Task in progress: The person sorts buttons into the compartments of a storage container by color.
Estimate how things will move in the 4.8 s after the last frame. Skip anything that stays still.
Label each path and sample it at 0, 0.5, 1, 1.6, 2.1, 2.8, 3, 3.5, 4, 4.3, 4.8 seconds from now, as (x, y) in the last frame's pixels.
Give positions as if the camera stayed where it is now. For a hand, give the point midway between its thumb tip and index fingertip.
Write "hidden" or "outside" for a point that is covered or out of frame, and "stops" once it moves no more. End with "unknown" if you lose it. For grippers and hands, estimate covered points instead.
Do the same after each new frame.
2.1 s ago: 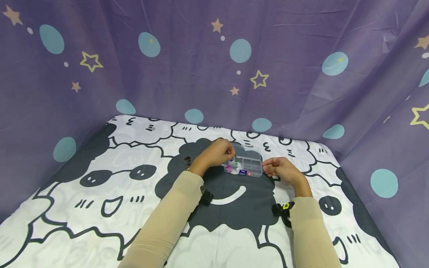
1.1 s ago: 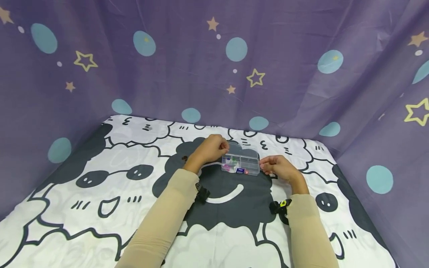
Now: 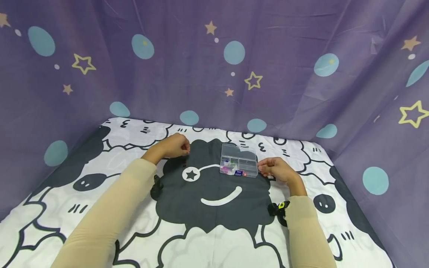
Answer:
small dark brown button: hidden (185, 159) (185, 159) (185, 158) (184, 158) (191, 154) (195, 153) (208, 152) (219, 153) (224, 154) (237, 156)
left hand: (183, 154) (178, 158) (178, 160) (177, 160) (176, 159) (184, 154) (189, 153) (202, 153) (212, 153) (219, 153) (230, 157)

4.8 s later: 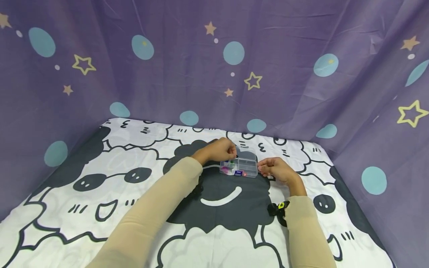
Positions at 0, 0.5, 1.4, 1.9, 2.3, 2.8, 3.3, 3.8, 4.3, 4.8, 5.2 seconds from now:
left hand: (230, 157) (235, 160) (220, 155) (201, 153) (186, 152) (174, 158) (174, 161) (173, 161) (172, 161) (174, 160) (181, 159)

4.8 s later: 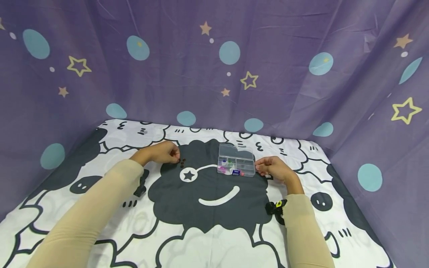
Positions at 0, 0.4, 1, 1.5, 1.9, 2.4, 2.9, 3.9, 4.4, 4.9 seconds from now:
small dark brown button: (179, 161) (185, 160) (197, 158) (207, 158) (215, 157) (224, 157) (232, 158) hidden hidden hidden
left hand: (172, 161) (178, 160) (191, 158) (201, 157) (208, 157) (218, 158) (226, 158) (234, 161) (228, 159) (210, 156)

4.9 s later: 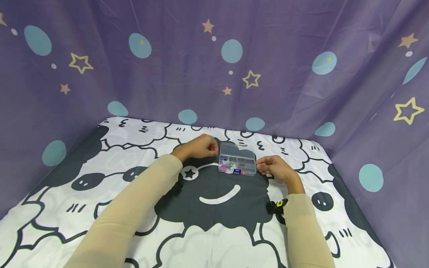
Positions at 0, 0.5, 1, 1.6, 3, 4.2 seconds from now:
small dark brown button: hidden hidden (185, 158) (184, 158) (187, 155) (215, 152)
left hand: (211, 155) (193, 154) (181, 156) (178, 158) (180, 156) (208, 154)

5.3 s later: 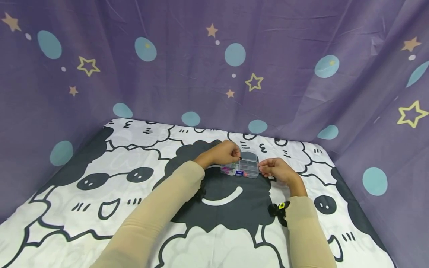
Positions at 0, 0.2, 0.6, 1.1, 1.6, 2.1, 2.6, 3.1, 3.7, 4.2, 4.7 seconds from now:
small dark brown button: (186, 163) (186, 163) (186, 163) (186, 163) (186, 163) (186, 163) (186, 163) (186, 163) (186, 162) (190, 158) (200, 156)
left hand: (234, 160) (235, 161) (235, 161) (227, 158) (210, 154) (192, 156) (181, 162) (179, 164) (180, 162) (184, 159) (193, 156)

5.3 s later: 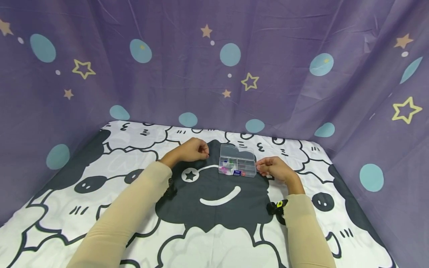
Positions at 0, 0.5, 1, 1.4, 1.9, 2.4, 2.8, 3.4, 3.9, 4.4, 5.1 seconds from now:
small dark brown button: (208, 156) (216, 158) (223, 157) (229, 158) (238, 158) hidden hidden hidden hidden hidden hidden
left hand: (202, 156) (210, 157) (217, 158) (224, 159) (232, 159) (235, 158) (232, 157) (212, 157) (192, 159) (180, 164) (177, 167)

